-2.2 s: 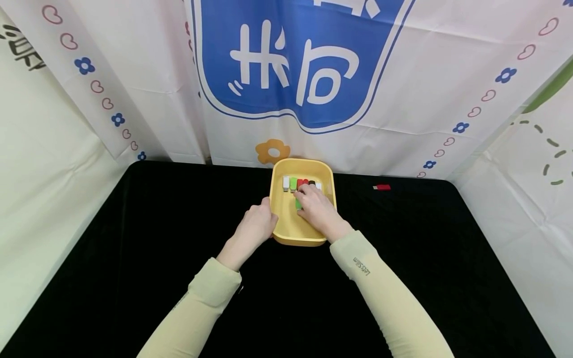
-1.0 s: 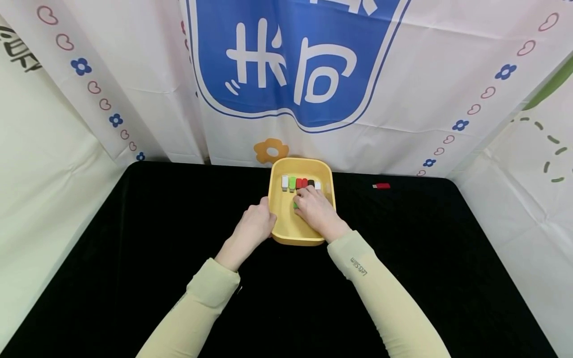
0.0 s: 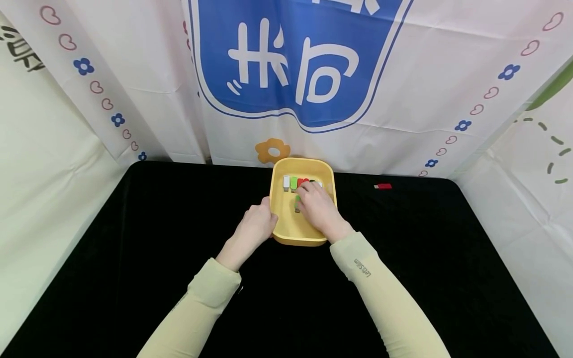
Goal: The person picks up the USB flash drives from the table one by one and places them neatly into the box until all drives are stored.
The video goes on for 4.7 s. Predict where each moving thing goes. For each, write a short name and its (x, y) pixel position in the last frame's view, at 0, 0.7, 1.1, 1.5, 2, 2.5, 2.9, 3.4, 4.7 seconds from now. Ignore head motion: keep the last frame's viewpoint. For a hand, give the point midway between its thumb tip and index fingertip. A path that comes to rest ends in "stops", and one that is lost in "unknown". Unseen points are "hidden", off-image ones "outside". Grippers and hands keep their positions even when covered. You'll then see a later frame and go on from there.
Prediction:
dark red USB flash drive: (383, 186) (383, 186) (383, 186) (383, 186) hidden hidden hidden (378, 191) (361, 166)
right hand: (289, 196) (298, 185) (319, 177) (339, 176) (357, 181) (363, 184) (367, 189) (369, 190) (350, 167)

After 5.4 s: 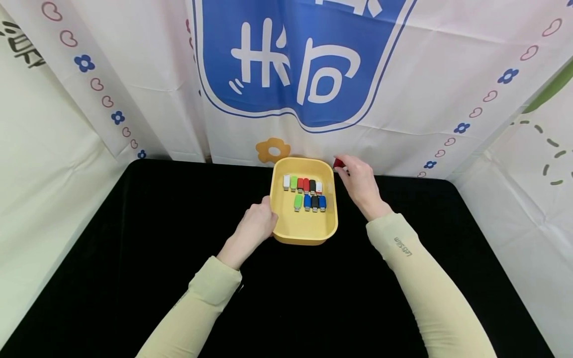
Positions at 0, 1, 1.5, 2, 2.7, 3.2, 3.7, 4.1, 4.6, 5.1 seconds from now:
dark red USB flash drive: (338, 164) (304, 184) (292, 196) (290, 199) (291, 200) stops
right hand: (327, 163) (292, 184) (279, 196) (278, 200) (279, 200) (278, 198) (282, 203) stops

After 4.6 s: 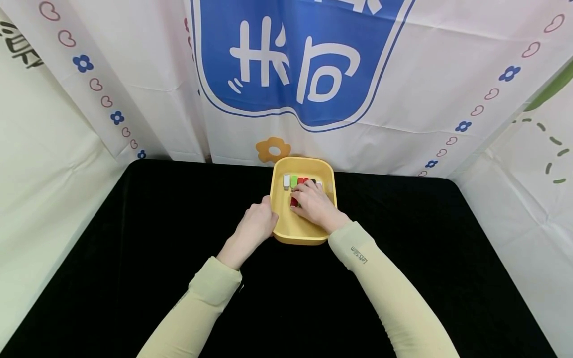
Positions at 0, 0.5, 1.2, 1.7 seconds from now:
right hand: (284, 203) (283, 201) (296, 192) (302, 196)

